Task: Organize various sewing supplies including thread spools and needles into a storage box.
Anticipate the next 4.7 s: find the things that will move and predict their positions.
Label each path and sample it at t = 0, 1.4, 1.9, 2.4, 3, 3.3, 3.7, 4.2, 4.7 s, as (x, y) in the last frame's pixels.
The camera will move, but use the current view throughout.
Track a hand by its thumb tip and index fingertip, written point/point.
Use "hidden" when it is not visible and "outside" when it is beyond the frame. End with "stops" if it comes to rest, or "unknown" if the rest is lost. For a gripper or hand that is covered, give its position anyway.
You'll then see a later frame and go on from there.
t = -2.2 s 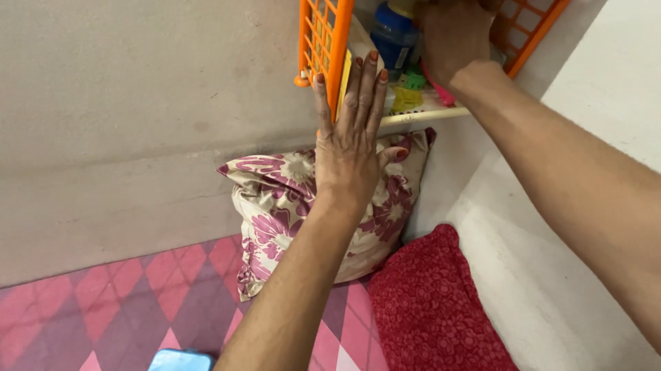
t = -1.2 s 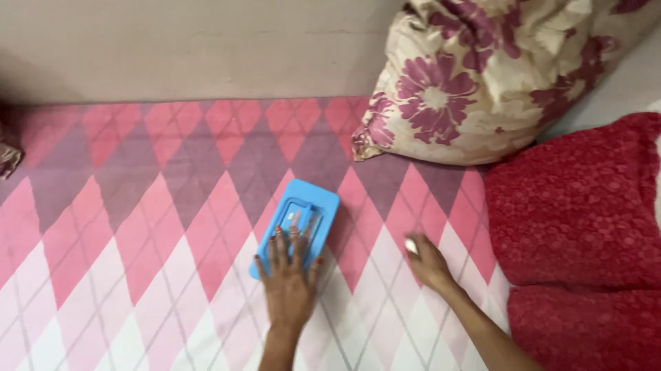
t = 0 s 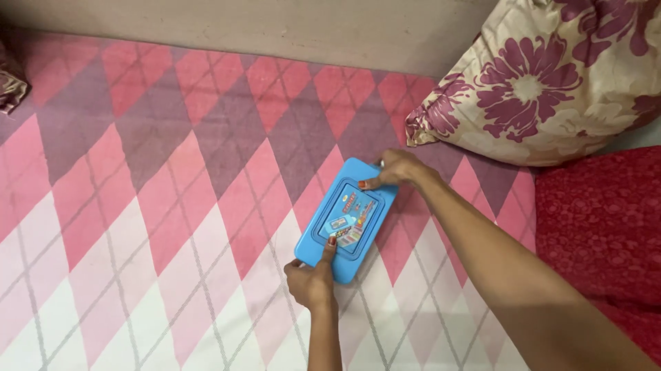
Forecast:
blue box lid with handle: (347, 218) (184, 225) stops
blue tray holding scissors: hidden (351, 219) (349, 230) (297, 263) (234, 266) (238, 267) (234, 266) (234, 265) (259, 270)
cream thread spool: hidden hidden hidden (370, 259) (361, 214) (338, 220) (311, 236) hidden hidden
left hand: (337, 238)/(299, 258) (335, 263)/(299, 244) (335, 277)/(295, 252) (246, 285)/(263, 279) (183, 313)/(209, 296) (185, 313)/(215, 295) (187, 312)/(214, 297) (184, 312)/(214, 295) (189, 306)/(225, 292)
right hand: (362, 191)/(374, 173) (337, 273)/(336, 267) (343, 287)/(337, 273) (365, 240)/(357, 228) (380, 202)/(379, 189) (357, 213)/(352, 204) (325, 231)/(322, 219) (316, 239)/(312, 232) (327, 226)/(308, 195)

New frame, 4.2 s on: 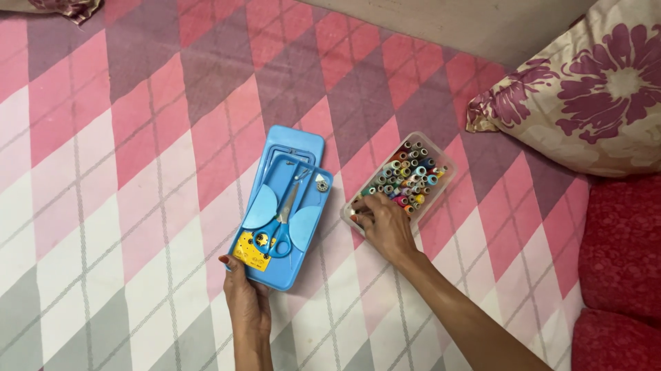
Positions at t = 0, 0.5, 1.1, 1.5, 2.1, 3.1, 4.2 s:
blue box lid with handle: (290, 149) (290, 149) (290, 149) (290, 149) (290, 149) (280, 183) (323, 156)
blue tray holding scissors: (281, 222) (304, 232) (286, 234) (398, 202) (409, 192) (407, 196) (407, 196)
left hand: (222, 256)/(248, 249) (228, 253)/(258, 248) (215, 255)/(235, 245) (339, 217)/(341, 212) (358, 195)/(351, 199) (296, 229)/(238, 193) (347, 207)/(279, 182)
right hand: (360, 215)/(357, 206) (377, 203)/(364, 168) (406, 179)/(398, 179) (440, 170)/(436, 160) (448, 160)/(451, 158) (346, 182)/(346, 174) (529, 241)/(520, 237)

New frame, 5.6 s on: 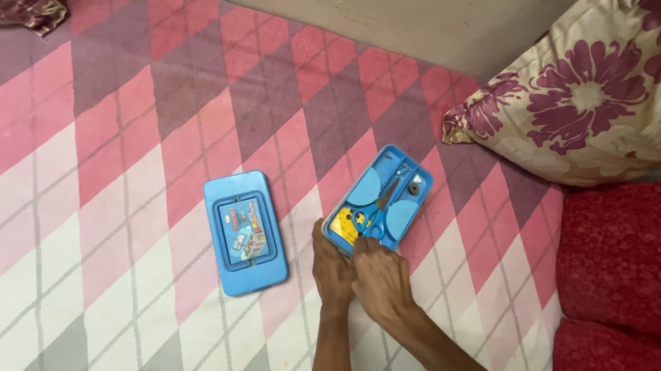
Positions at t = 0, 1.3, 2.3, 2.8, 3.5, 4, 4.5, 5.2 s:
blue tray holding scissors: (378, 202) (458, 265) stops
pink thread spool: hidden hidden hidden hidden (402, 212) (411, 218) (439, 258) (420, 214)
left hand: (358, 241)/(319, 218) (343, 215)/(347, 205) (339, 223)/(347, 201) (350, 211)/(351, 199) (400, 223)/(403, 210) (402, 219)/(405, 221) (423, 250)/(424, 249) (413, 228)/(413, 222)
right hand: (369, 271)/(364, 256) (419, 223)/(429, 221) (400, 188)/(396, 178) (400, 197)/(389, 184) (444, 230)/(436, 232) (499, 227)/(510, 216) (447, 240)/(431, 238) (428, 263)/(411, 252)

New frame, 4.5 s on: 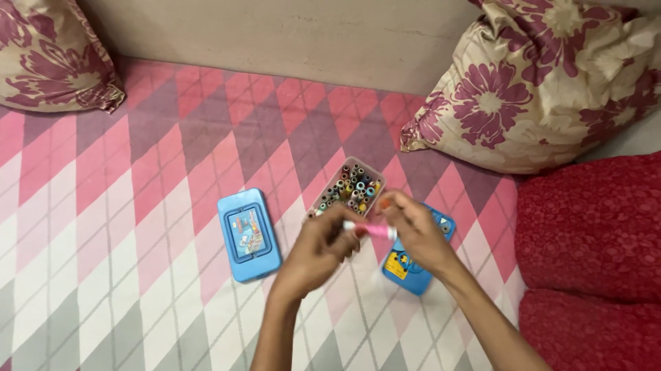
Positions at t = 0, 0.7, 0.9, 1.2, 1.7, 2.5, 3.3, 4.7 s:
pink thread spool: (371, 230) (354, 199) (356, 231) (349, 245) (342, 258) (359, 267) (363, 241) (365, 198)
left hand: (354, 224)/(356, 223) (345, 209)/(346, 205) (337, 227)/(338, 221) (328, 240)/(330, 237) (320, 288)/(319, 269) (351, 269)/(350, 266) (352, 252)/(355, 241) (355, 205)/(360, 193)
right hand: (378, 217)/(369, 218) (360, 234)/(349, 228) (365, 226)/(358, 231) (341, 248)/(335, 256) (394, 270)/(393, 282) (433, 325)/(449, 285) (368, 298)/(365, 295) (373, 243)/(367, 238)

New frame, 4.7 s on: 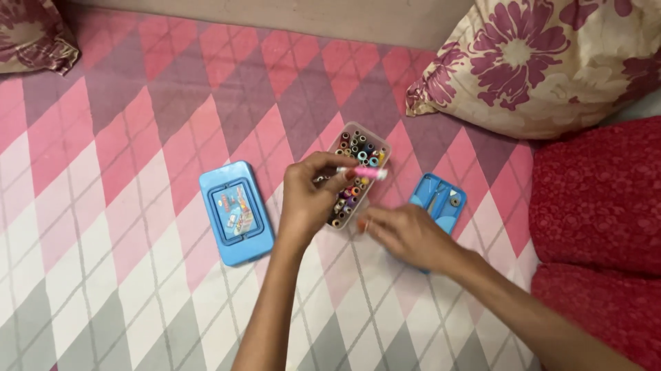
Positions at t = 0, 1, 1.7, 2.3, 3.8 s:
left hand: (353, 180)/(358, 167) (345, 178)/(350, 166) (346, 183)/(339, 168) (348, 180)/(342, 165) (352, 183)/(359, 172)
right hand: (373, 222)/(366, 216) (367, 209)/(359, 202) (374, 181)/(365, 177) (379, 170)/(371, 162) (378, 175)/(384, 160)

